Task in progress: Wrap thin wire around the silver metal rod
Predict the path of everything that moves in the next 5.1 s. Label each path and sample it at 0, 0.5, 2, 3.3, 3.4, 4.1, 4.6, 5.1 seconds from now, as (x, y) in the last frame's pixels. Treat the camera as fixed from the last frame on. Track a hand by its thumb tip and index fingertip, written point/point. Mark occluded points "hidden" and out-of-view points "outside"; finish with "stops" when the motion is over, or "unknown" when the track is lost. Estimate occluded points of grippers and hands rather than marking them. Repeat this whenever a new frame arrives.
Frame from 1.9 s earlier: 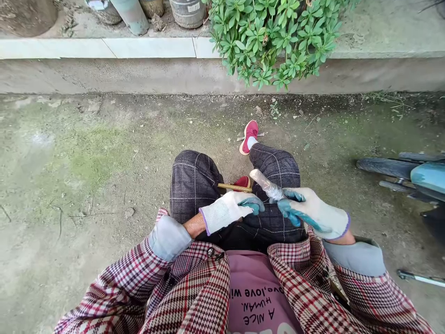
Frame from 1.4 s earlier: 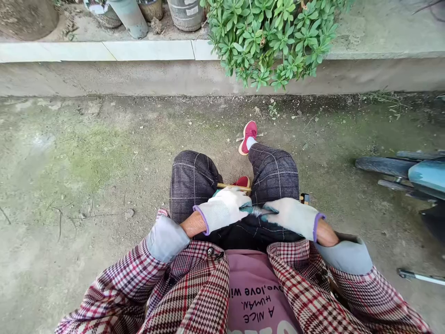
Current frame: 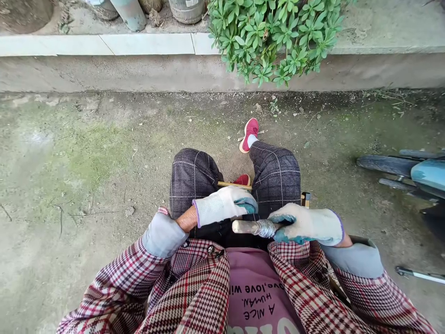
silver metal rod wrapped with wire: (264, 228) (258, 206) (258, 223) (266, 198) (260, 203) (267, 171) (275, 138) (268, 135)
small stick spool of thin wire: (250, 135) (250, 135) (250, 135) (221, 158) (228, 162) (228, 161) hidden hidden
left hand: (252, 215)/(253, 218) (248, 209)/(248, 208) (249, 204)/(249, 205) (251, 201)/(250, 202) (253, 201)/(253, 202) (248, 198)/(245, 201) (245, 175)/(247, 176) (261, 112)/(260, 115)
right hand: (274, 241)/(274, 238) (267, 212)/(270, 214) (270, 227)/(276, 230) (273, 208)/(275, 210) (263, 207)/(265, 208) unknown

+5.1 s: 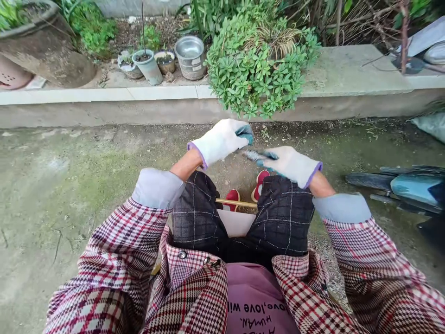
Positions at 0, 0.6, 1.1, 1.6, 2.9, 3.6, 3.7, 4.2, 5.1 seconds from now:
silver metal rod wrapped with wire: (256, 157) (242, 118) (250, 139) (248, 135) (253, 134) (248, 152) (252, 139) (244, 142) (247, 139)
left hand: (246, 140)/(246, 142) (238, 127)/(236, 128) (240, 139)/(239, 142) stops
right hand: (259, 163)/(263, 165) (243, 122)/(246, 130) (254, 145)/(258, 145) (250, 140)/(253, 142) (254, 141)/(257, 143) (254, 155)/(255, 156) (256, 147)/(258, 148) (249, 147)/(253, 148) (250, 144)/(252, 146)

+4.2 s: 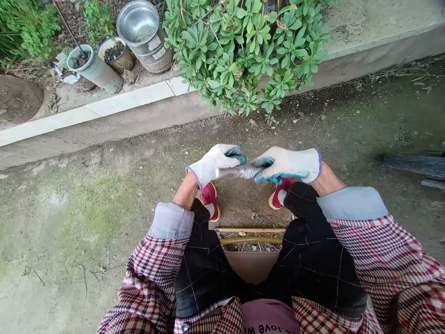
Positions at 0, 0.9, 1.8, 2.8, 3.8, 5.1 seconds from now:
silver metal rod wrapped with wire: (246, 172) (249, 167) (249, 159) (263, 130) (252, 163) (256, 173)
right hand: (254, 181)/(260, 178) (255, 177)/(258, 175) (253, 171)/(256, 169) (258, 145)/(261, 145) (257, 172)/(261, 172) (264, 179)/(268, 180)

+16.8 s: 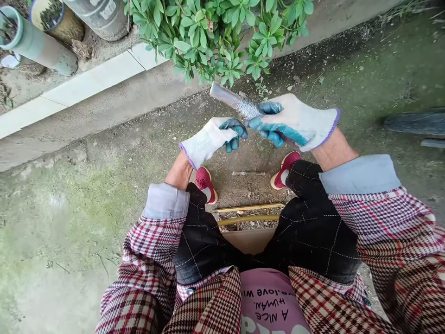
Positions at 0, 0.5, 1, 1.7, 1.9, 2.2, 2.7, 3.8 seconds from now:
silver metal rod wrapped with wire: (247, 109) (251, 149) (258, 107) (253, 111) (249, 132) (253, 151) (251, 132) (260, 94)
right hand: (245, 125)/(261, 124) (262, 155)/(268, 153) (254, 128)/(267, 127) (248, 123)/(268, 125) (253, 149)/(264, 144) (265, 156)/(272, 153) (257, 139)/(264, 139) (258, 92)/(264, 110)

